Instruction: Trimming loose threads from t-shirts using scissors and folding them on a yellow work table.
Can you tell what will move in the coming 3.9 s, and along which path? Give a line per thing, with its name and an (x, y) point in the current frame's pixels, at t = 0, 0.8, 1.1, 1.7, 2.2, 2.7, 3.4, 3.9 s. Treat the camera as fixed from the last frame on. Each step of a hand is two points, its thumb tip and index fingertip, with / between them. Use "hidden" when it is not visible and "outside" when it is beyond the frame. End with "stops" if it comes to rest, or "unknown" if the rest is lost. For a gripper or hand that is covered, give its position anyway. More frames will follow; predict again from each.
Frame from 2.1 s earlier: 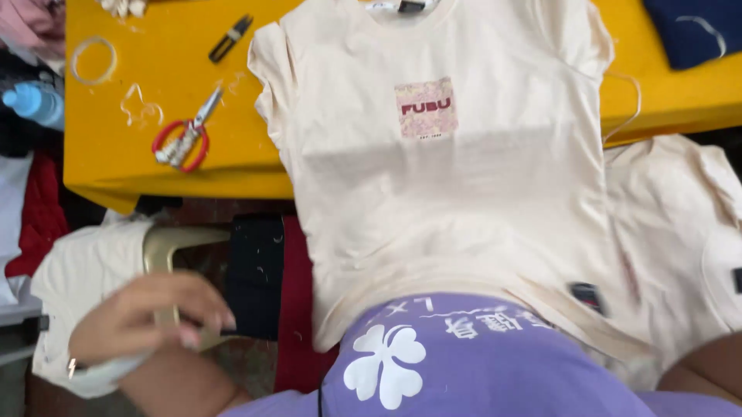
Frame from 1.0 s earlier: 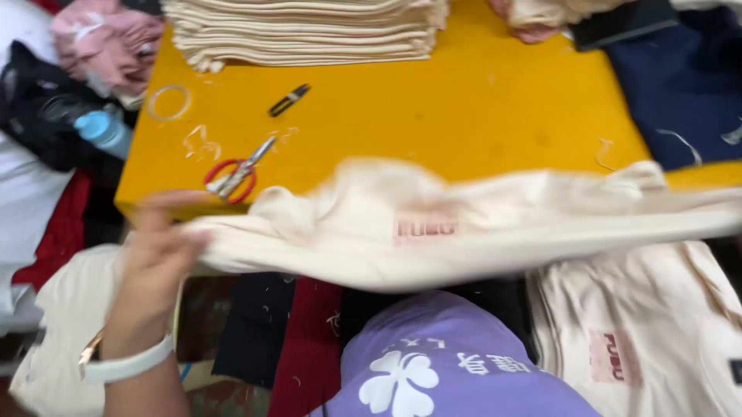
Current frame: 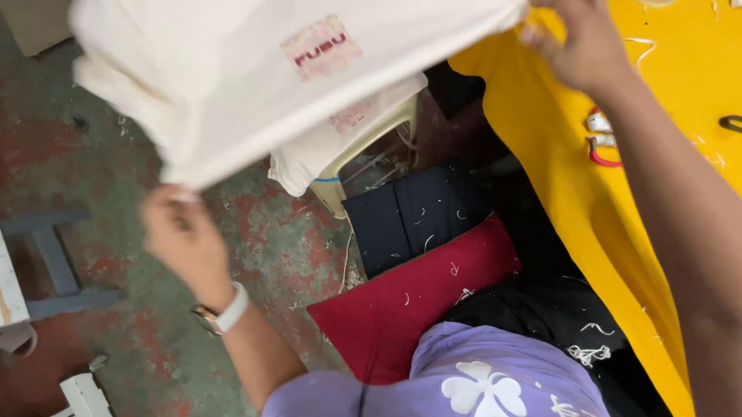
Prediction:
cream FUBU t-shirt: (301, 64) (536, 81) stops
left hand: (189, 198)/(179, 189) (600, 394)/(601, 383) outside outside outside outside outside outside
right hand: (521, 62)/(538, 11) outside outside outside outside outside outside outside

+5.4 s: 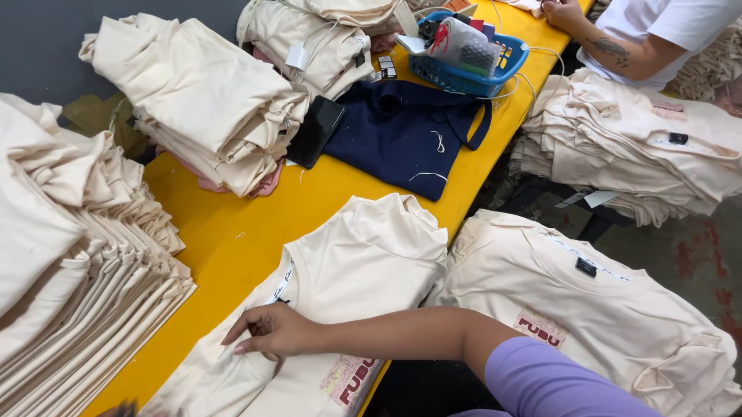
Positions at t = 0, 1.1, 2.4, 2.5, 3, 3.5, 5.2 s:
black thread snips: hidden (217, 376) (196, 368) (197, 367) (157, 396) (145, 409) (114, 387)
left hand: (197, 387)/(185, 372) (224, 383)/(216, 372) (216, 356)/(210, 357) (217, 357)/(211, 355) (190, 385)/(166, 383) (175, 407)/(165, 401) (149, 378)/(122, 388)
right hand: (236, 352)/(227, 343) (241, 361)/(222, 340) (259, 343)/(236, 314) (259, 341)/(236, 312) (262, 331)/(238, 301) (270, 321)/(249, 288) unknown

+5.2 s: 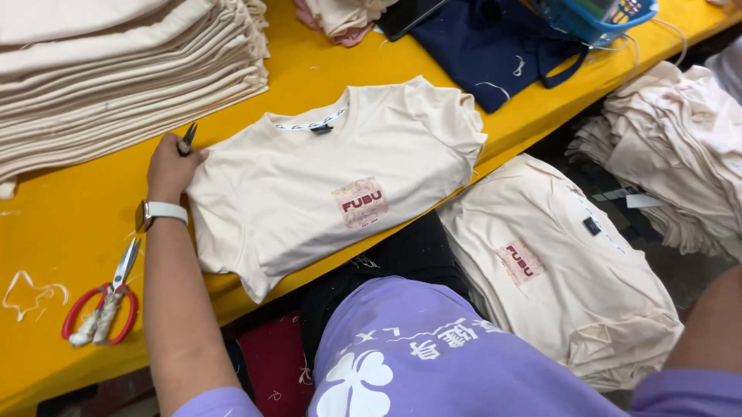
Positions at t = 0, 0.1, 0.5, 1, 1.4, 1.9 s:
black thread snips: (187, 140) (188, 143) (218, 128) (274, 222) (111, 208) (139, 195)
left hand: (208, 153)/(188, 151) (206, 155)/(187, 153) (235, 143)/(210, 123) (273, 244)/(270, 225) (121, 233)/(106, 218) (268, 189)/(264, 173)

